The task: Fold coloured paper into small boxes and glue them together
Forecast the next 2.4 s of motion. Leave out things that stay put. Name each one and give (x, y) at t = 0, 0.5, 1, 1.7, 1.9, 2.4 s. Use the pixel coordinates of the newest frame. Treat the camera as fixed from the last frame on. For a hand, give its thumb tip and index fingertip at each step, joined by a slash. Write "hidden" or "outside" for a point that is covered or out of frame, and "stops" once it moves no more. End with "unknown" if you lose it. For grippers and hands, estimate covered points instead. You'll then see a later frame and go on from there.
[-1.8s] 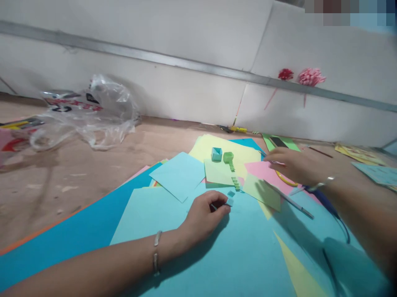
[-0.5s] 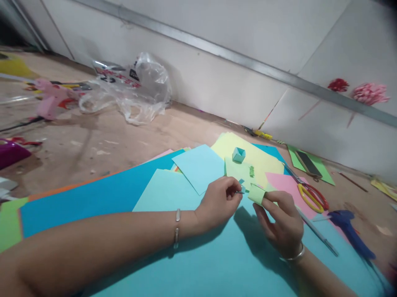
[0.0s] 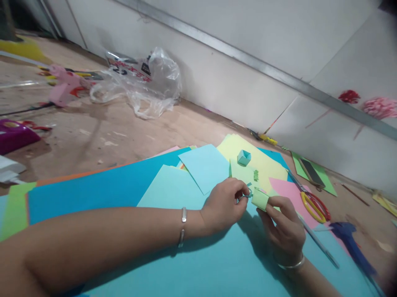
small light blue paper piece: (250, 191) (250, 191) (250, 191) (256, 196) (259, 196) (265, 198)
left hand: (241, 198)/(247, 199) (241, 199)/(248, 200) (241, 199)/(248, 201) (255, 211)/(254, 198) (255, 202)/(260, 195) (252, 202)/(264, 196)
right hand: (262, 208)/(258, 208) (260, 207)/(256, 205) (260, 208)/(255, 204) (260, 202)/(256, 199) (263, 204)/(261, 200) (269, 208)/(266, 203)

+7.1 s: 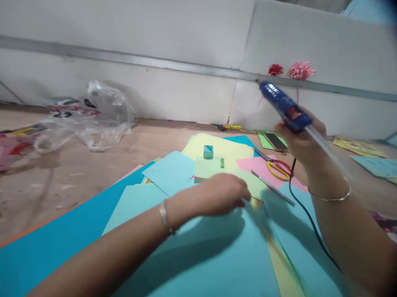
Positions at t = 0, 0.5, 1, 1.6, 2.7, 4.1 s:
blue hot glue gun: (285, 106) (283, 122) (265, 136) (246, 150) (245, 151) (245, 154)
green accordion-folded paper strip: (225, 181) (225, 182) (213, 146) (215, 145) stops
left hand: (243, 206)/(245, 205) (223, 183)/(230, 182) (216, 147)/(215, 146) (219, 148)/(217, 145) (221, 148)/(217, 145) (220, 151)/(214, 147)
right hand: (274, 122)/(280, 109) (268, 136)/(267, 131) unknown

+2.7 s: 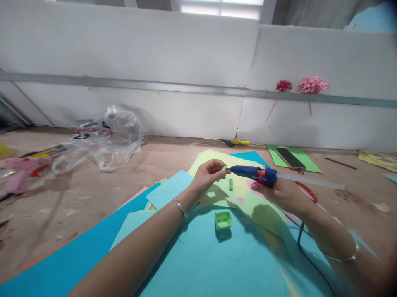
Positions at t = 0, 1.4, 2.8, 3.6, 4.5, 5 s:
blue hot glue gun: (257, 174) (257, 178) (332, 196) (344, 204) stops
green accordion-folded paper strip: (224, 168) (226, 170) (235, 160) (230, 187) hidden hidden
left hand: (230, 172)/(225, 167) (230, 176)/(223, 170) (239, 169)/(229, 164) (225, 200)/(221, 193) (216, 232)/(224, 215) (220, 236)/(222, 216)
right hand: (250, 183)/(262, 189) (250, 186)/(261, 191) (312, 185)/(310, 185) (232, 180)/(241, 182) (228, 219)/(227, 229) (227, 212)/(229, 223)

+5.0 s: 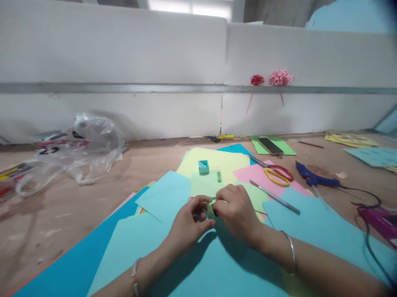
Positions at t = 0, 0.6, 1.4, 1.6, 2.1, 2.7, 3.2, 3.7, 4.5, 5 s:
small green paper box: (212, 209) (212, 208) (221, 216) (221, 214) (219, 219) (217, 221) (224, 214) (212, 215) (213, 218) (213, 219)
green accordion-folded paper strip: hidden hidden hidden hidden hidden hidden hidden (218, 201) (208, 205) (212, 207)
left hand: (212, 222)/(212, 205) (212, 217)/(210, 205) (215, 222)/(219, 210) (212, 222)/(217, 199) (208, 225)/(212, 200) (205, 227)/(207, 202) (206, 224)/(214, 200) (210, 220)/(209, 213) (210, 208)/(207, 204) (210, 210)/(213, 208)
right hand: (216, 200)/(219, 210) (218, 199)/(219, 209) (222, 212)/(214, 200) (227, 213)/(211, 187) (225, 222)/(212, 180) (222, 225)/(211, 182) (226, 217)/(213, 179) (218, 214)/(212, 186) (244, 189)/(233, 183) unknown

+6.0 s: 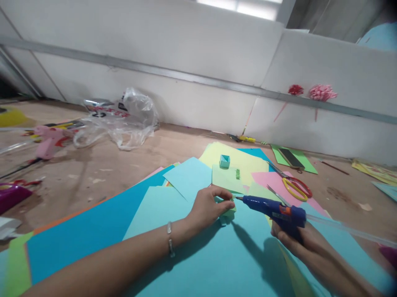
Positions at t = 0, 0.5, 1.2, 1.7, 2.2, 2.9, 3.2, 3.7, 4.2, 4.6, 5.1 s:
small green paper box: (228, 214) (228, 213) (228, 213) (229, 213) (229, 211) (229, 208) (233, 207) (244, 204) (249, 205) (268, 197) (263, 197)
small blue paper box: (225, 161) (225, 161) (225, 161) (225, 161) (225, 161) (225, 161) (225, 161) (223, 160) (225, 177) (238, 190) (234, 193)
blue hot glue gun: (280, 214) (278, 212) (275, 214) (302, 204) (328, 197) (339, 202) stops
green accordion-folded paper strip: (232, 200) (232, 199) (232, 200) (233, 199) (233, 199) (229, 197) (232, 195) (245, 191) (248, 187) (254, 187) (247, 195)
left hand: (231, 203)/(232, 201) (233, 203)/(232, 202) (231, 204)/(232, 202) (231, 204)/(232, 202) (229, 201)/(229, 189) (225, 199)/(225, 198) (226, 191)/(223, 187) (218, 162)/(220, 162) (222, 183)/(222, 186) (234, 197)/(236, 197) (235, 206)/(243, 180)
right hand: (275, 227)/(277, 238) (272, 227)/(276, 238) (270, 228)/(277, 242) (300, 209)/(299, 214) (319, 192)/(321, 197) (230, 201)/(232, 201) (232, 198)/(237, 202) (246, 195)/(249, 197) (247, 193)/(251, 193) (258, 189)/(257, 196) (257, 192)/(252, 202)

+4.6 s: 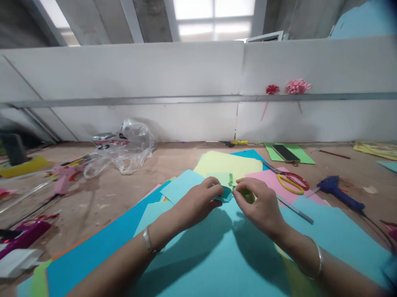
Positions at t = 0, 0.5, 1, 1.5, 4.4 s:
small green paper box: (247, 196) (243, 197) (240, 197) (238, 199) hidden
small blue paper box: (224, 194) (221, 198) (221, 200) (221, 201) (224, 196)
green accordion-folded paper strip: (233, 189) (227, 198) hidden hidden hidden
left hand: (219, 201)/(221, 201) (223, 210)/(226, 184) (223, 212)/(227, 193) (221, 214)/(226, 194) (224, 199)/(224, 185)
right hand: (237, 190)/(237, 197) (236, 193)/(233, 203) (234, 193)/(236, 206) (231, 196)/(233, 207) (230, 200)/(223, 197)

